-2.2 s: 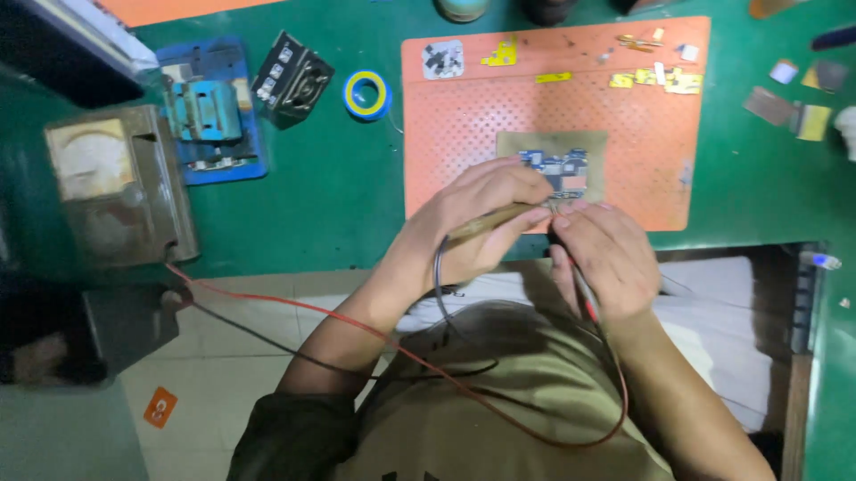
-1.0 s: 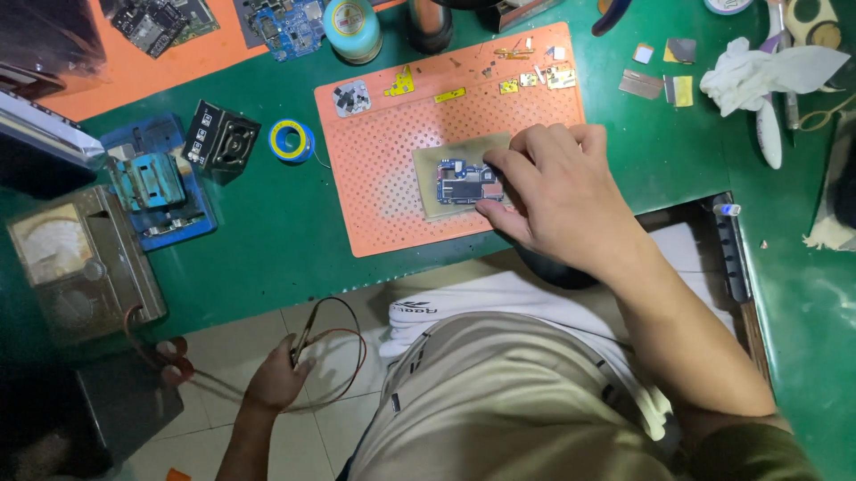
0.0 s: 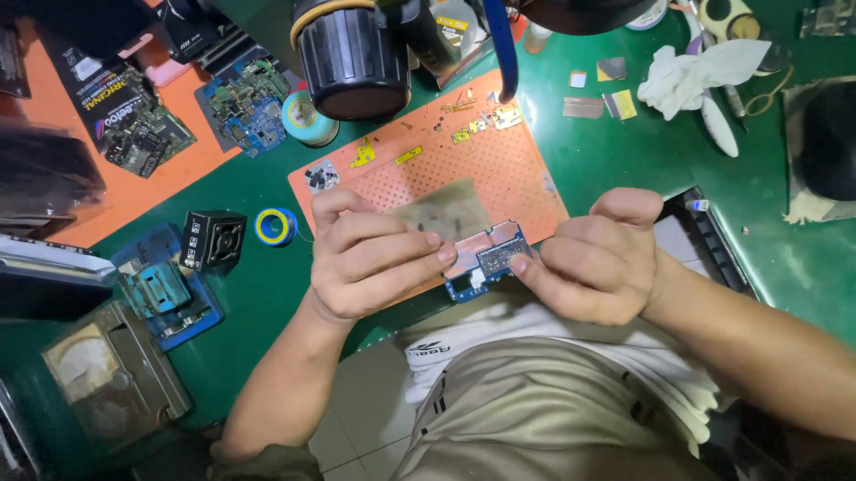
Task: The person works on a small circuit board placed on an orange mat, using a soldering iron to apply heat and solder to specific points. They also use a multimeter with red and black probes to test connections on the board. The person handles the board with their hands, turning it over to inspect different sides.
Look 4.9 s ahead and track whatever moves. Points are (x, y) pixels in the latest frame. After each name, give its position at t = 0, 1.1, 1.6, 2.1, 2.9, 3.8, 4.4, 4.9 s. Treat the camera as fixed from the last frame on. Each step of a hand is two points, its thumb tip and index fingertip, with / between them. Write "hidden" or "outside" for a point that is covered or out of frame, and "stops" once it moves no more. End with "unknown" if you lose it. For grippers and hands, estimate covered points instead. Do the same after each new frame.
small blue circuit board: (484, 261) (497, 243) (500, 250) (504, 256) (499, 240) (475, 245) stops
left hand: (452, 245)/(451, 253) (459, 236)/(473, 250) (463, 253)/(457, 255) (461, 253)/(461, 254) (474, 269)/(458, 226) (475, 270)/(450, 214) (463, 265)/(451, 217) (466, 273)/(446, 213)
right hand: (529, 254)/(523, 264) (522, 247)/(518, 266) (535, 252)/(542, 264) (543, 265)/(545, 270) (525, 249)/(543, 263) (526, 242)/(530, 252) (538, 244)/(522, 258) (537, 250)/(519, 249)

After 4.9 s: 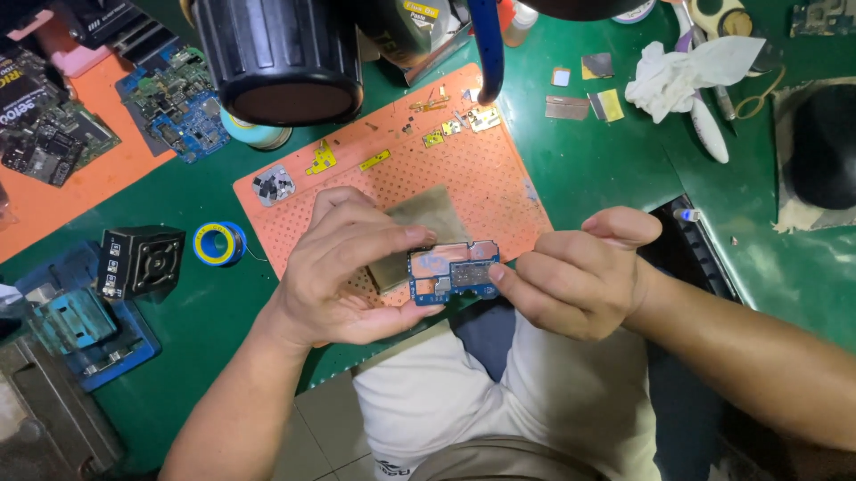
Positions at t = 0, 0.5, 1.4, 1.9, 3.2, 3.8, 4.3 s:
small blue circuit board: (455, 273) (461, 278) (447, 271) (451, 269) (443, 243) stops
left hand: (444, 301)/(419, 234) (445, 302)/(418, 226) (435, 297)/(409, 210) (433, 306)/(393, 188) (432, 296)/(417, 197) (430, 276)/(422, 218) (429, 275)/(423, 219)
right hand: (525, 274)/(503, 272) (521, 284)/(505, 286) (514, 279)/(482, 271) (517, 271)/(493, 282) (478, 250)/(478, 219) (476, 242)/(482, 210) (477, 246)/(482, 210)

